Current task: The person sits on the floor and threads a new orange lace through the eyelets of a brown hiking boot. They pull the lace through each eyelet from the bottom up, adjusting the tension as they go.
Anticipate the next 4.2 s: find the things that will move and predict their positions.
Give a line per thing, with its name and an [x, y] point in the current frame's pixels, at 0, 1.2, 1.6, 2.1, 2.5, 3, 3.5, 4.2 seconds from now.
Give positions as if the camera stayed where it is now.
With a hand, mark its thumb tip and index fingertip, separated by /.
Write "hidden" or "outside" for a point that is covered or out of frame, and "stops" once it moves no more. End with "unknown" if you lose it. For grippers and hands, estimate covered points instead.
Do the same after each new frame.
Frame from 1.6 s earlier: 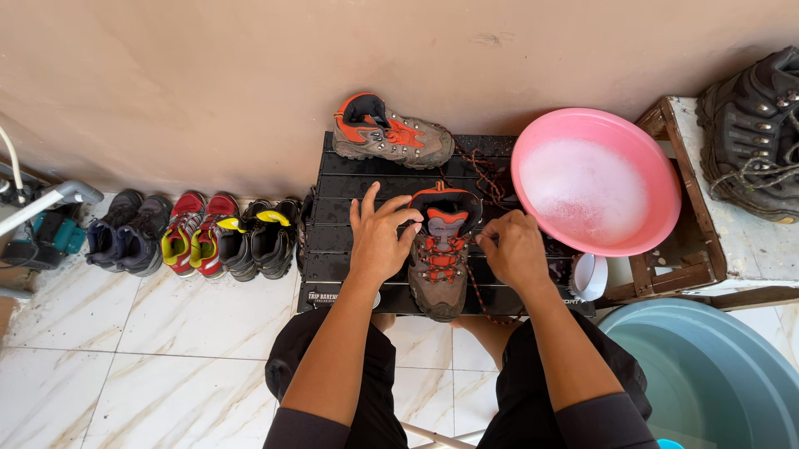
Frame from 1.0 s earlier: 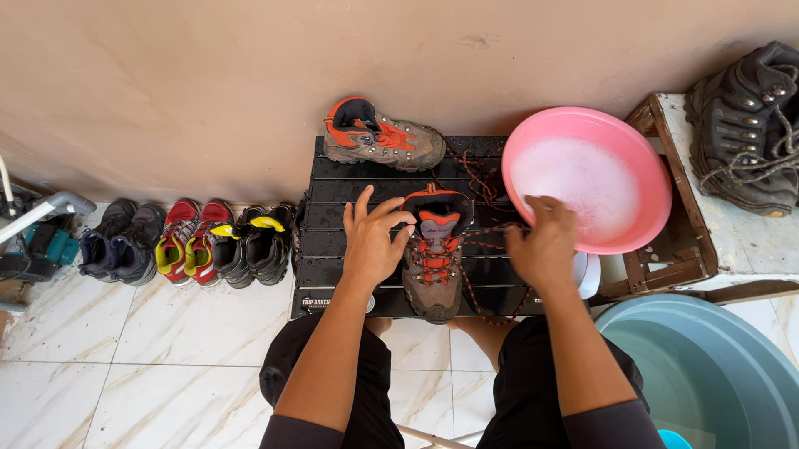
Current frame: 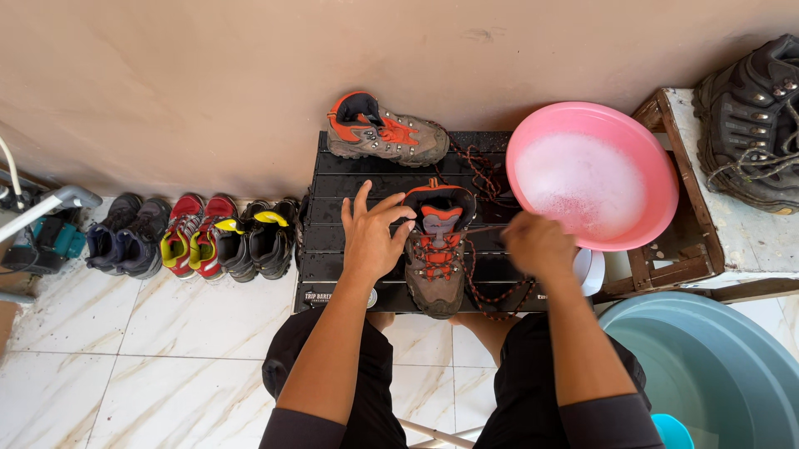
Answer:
dark orange-flecked bootlace: [474, 256] [431, 254] [427, 255] [401, 246] [434, 255] [390, 239] [418, 256] [435, 261]
left hand: [410, 224]/[414, 218] [407, 254]/[406, 253] [409, 254]/[408, 231] [373, 240]/[376, 230] [422, 245]/[420, 248] [350, 219]/[346, 208] [392, 239]/[394, 239] [384, 226]/[376, 199]
right hand: [510, 225]/[529, 230] [474, 217]/[502, 186] [469, 215]/[479, 192] [469, 217]/[480, 194] [470, 218]/[481, 193] [470, 219]/[480, 194] [471, 220]/[481, 194] [473, 243]/[487, 204]

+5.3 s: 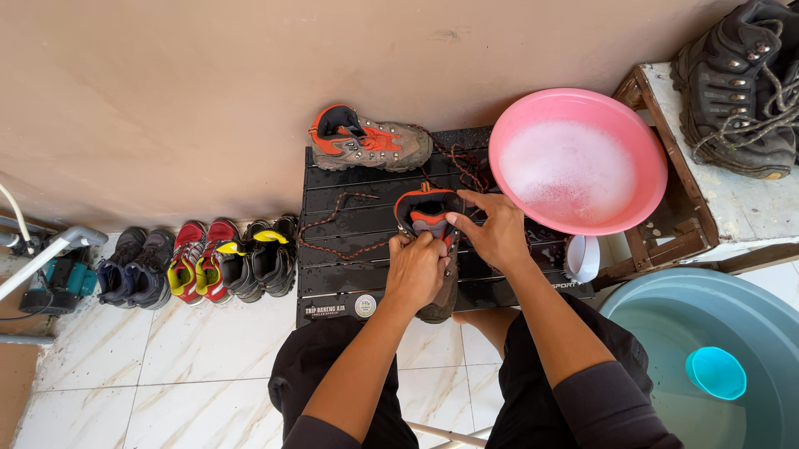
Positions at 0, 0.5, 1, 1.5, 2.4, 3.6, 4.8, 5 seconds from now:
dark orange-flecked bootlace: [377, 247] [378, 253] [379, 256] [447, 258] [448, 251] [453, 240] [447, 250] [449, 259]
left hand: [446, 261]/[440, 258] [450, 263]/[445, 260] [437, 288]/[436, 290] [449, 306]/[444, 235] [447, 313]/[431, 226] [448, 292]/[431, 222] stops
right hand: [450, 211]/[460, 189] [447, 214]/[460, 192] [447, 212]/[459, 190] [457, 257]/[461, 259] [461, 245]/[462, 243] [465, 245]/[478, 245] [455, 238]/[459, 238] [460, 261]/[460, 268]

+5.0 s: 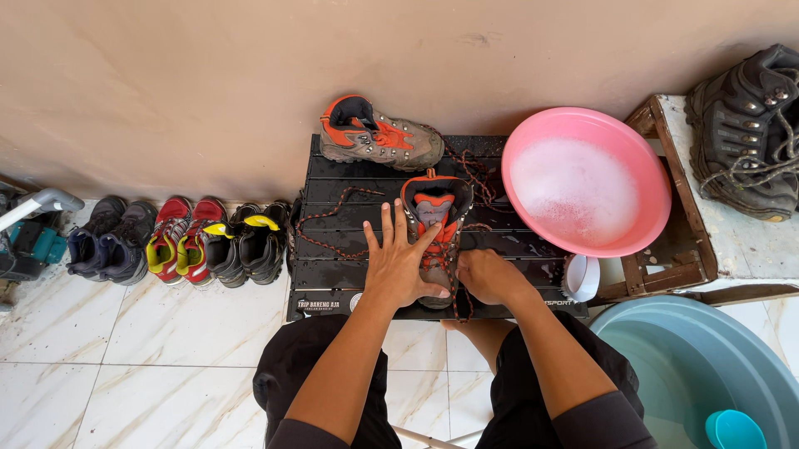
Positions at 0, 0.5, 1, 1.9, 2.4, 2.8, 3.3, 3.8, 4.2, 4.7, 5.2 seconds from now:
dark orange-flecked bootlace: [451, 266] [450, 260] [454, 280] [450, 278] [452, 280] [474, 250] [424, 252] [418, 248] [419, 247] [425, 260] [430, 258]
left hand: [448, 299]/[438, 225] [446, 300]/[438, 226] [447, 301]/[438, 227] [447, 301]/[436, 226] [445, 292]/[434, 222] [418, 251]/[416, 226] [392, 244]/[387, 242] [412, 251]/[408, 247] [414, 260]/[409, 228] [418, 266]/[414, 223] [428, 295]/[415, 221]
right hand: [461, 268]/[461, 276] [456, 247]/[462, 248] [465, 302]/[468, 303] [459, 288]/[471, 291] [465, 303]/[474, 307] [502, 222]/[505, 211] [440, 253]/[432, 245] [425, 247]/[429, 240] [421, 252]/[427, 243] [428, 268]/[432, 262] [424, 266]/[433, 267]

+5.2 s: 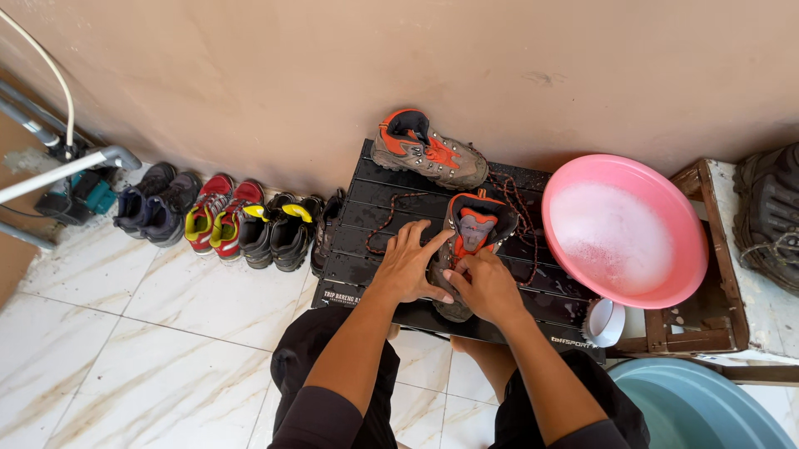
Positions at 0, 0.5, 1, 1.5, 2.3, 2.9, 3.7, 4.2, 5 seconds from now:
dark orange-flecked bootlace: [458, 269] [463, 269] [466, 274] [469, 278] [458, 300] [460, 305] [465, 322] [459, 319] [454, 321]
left hand: [452, 304]/[451, 232] [451, 313]/[456, 231] [455, 314]/[455, 230] [454, 315]/[454, 230] [454, 313]/[453, 231] [455, 310]/[452, 231] [458, 311]/[455, 233] [451, 242]/[444, 243] [442, 237]/[444, 241]
right hand: [452, 276]/[459, 279] [449, 278]/[461, 282] [463, 315]/[472, 321] [462, 330]/[470, 331] [452, 270]/[467, 278] [459, 340]/[466, 347] [461, 282]/[463, 289] [454, 273]/[466, 286] [456, 265]/[463, 281]

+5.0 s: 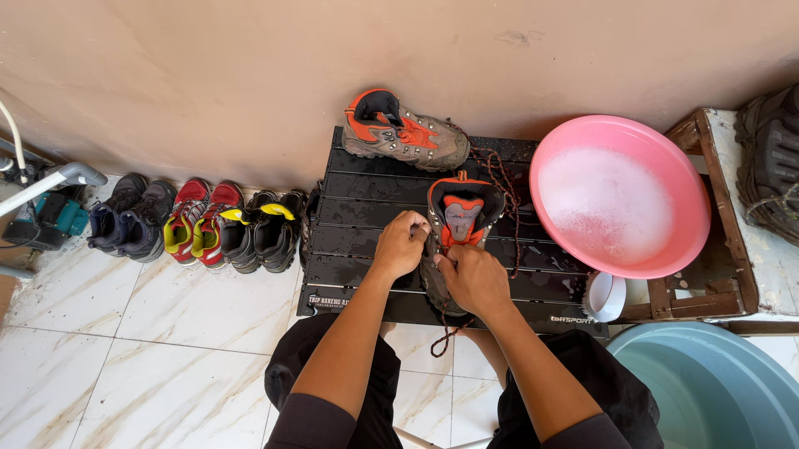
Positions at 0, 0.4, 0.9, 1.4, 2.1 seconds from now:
left hand: [424, 229]/[427, 232] [429, 236]/[428, 238] [427, 229]/[427, 234] [429, 233]/[429, 234] [429, 247]/[424, 244]
right hand: [442, 258]/[451, 273] [445, 276]/[461, 280] [440, 259]/[445, 268] [440, 270]/[450, 278] [442, 285]/[447, 290]

